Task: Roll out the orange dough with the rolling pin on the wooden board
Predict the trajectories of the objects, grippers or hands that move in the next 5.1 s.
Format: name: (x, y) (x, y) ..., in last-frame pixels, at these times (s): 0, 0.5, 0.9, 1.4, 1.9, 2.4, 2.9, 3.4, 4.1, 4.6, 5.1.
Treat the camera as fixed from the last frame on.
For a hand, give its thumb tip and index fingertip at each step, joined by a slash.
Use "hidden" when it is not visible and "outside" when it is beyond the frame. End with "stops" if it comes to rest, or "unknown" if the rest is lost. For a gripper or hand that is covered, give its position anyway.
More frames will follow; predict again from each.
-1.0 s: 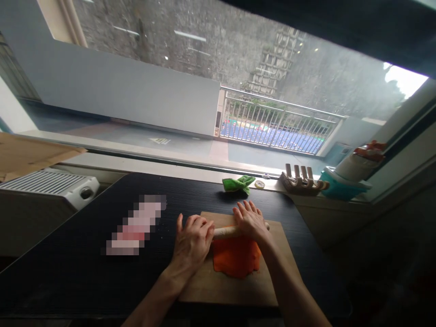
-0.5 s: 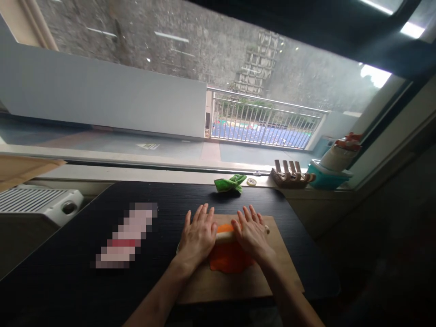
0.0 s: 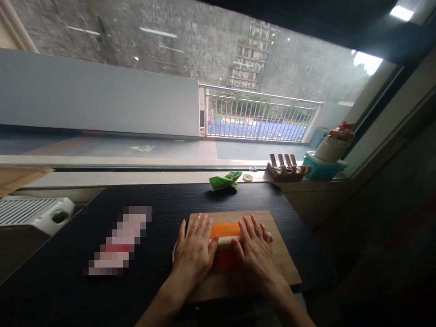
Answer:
wooden rolling pin: (230, 243) (231, 253) (231, 234) (232, 225) (237, 228) (233, 223) (232, 226) (233, 226) (239, 231) (239, 226) (238, 227)
left hand: (215, 238)/(212, 220) (214, 256)/(214, 232) (217, 220)/(214, 208) (219, 206)/(216, 200) (228, 203)/(227, 199) (216, 252)/(218, 233) (216, 259)/(220, 240) (209, 259)/(213, 239) (237, 209)/(234, 202) (240, 204)/(237, 199) (235, 207)/(235, 203)
right hand: (235, 240)/(239, 222) (239, 269)/(243, 240) (236, 231)/(242, 215) (236, 216)/(243, 207) (246, 227)/(249, 217) (246, 226)/(243, 225) (246, 229)/(242, 229) (246, 229)/(243, 229) (244, 235)/(245, 226) (247, 229)/(249, 220) (244, 231)/(245, 220)

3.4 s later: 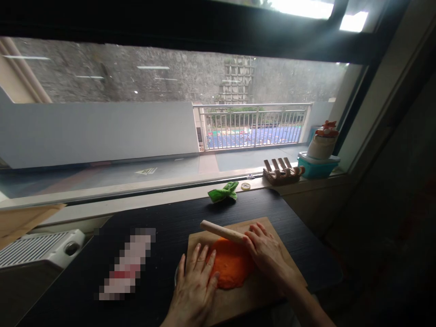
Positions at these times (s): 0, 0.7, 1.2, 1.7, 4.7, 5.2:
left hand: (212, 272)/(215, 251) (236, 218)/(233, 212) (238, 212)/(236, 208) (234, 216)/(234, 212) (228, 213)/(225, 209) (226, 220)/(222, 212)
right hand: (246, 236)/(244, 237) (245, 243)/(246, 234) (248, 236)/(249, 228) (246, 239)/(246, 228) (242, 225)/(240, 219) (240, 229)/(245, 218)

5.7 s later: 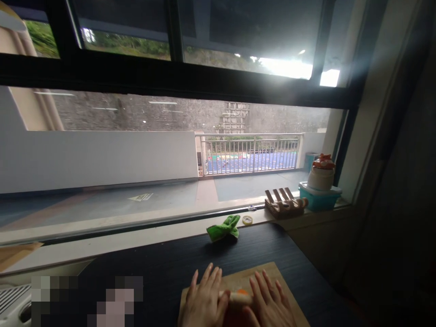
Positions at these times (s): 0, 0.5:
left hand: (226, 292)/(223, 273) (227, 301)/(221, 277)
right hand: (246, 299)/(248, 276) (248, 317)/(249, 289)

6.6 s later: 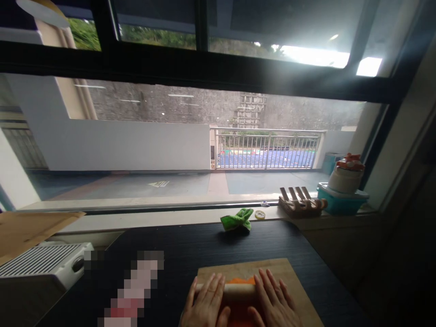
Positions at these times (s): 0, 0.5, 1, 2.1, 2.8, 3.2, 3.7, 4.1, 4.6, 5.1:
wooden rolling pin: (239, 291) (241, 295) (241, 285) (220, 283) (221, 302) (220, 306) (233, 325) (224, 325) (208, 309) (221, 306)
left hand: (224, 305)/(228, 278) (229, 309)/(229, 281) (229, 284)/(229, 268) (200, 322)/(207, 293) outside outside outside outside outside outside
right hand: (250, 301)/(253, 274) (255, 313)/(256, 282) (252, 287)/(254, 270) (212, 257)/(217, 246) (211, 286)/(211, 268) (208, 288)/(211, 268) (235, 315)/(231, 280) (221, 310)/(219, 280) (182, 293)/(191, 268) (198, 302)/(196, 272)

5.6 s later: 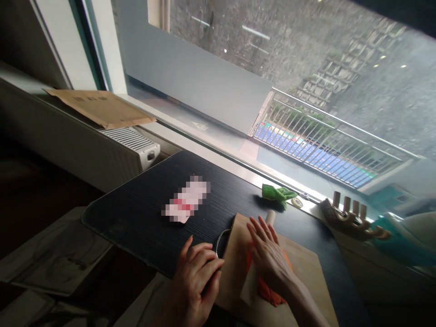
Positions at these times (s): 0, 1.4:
wooden rolling pin: (260, 255) (262, 237)
left hand: (214, 272)/(226, 265) (252, 222)/(256, 222)
right hand: (247, 243)/(244, 223) (278, 218)/(275, 215)

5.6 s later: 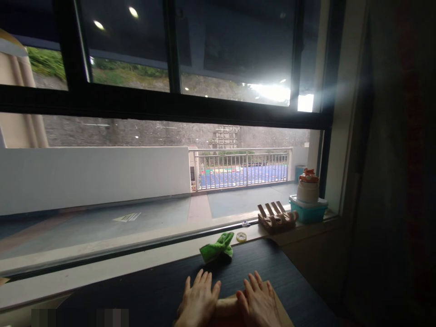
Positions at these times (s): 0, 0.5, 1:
wooden rolling pin: (230, 302) (229, 305) (232, 318)
left hand: (215, 288)/(219, 283) (216, 290)/(213, 279) (215, 309)/(212, 293)
right hand: (242, 290)/(244, 281) (243, 297)/(244, 284) (245, 325)/(245, 302)

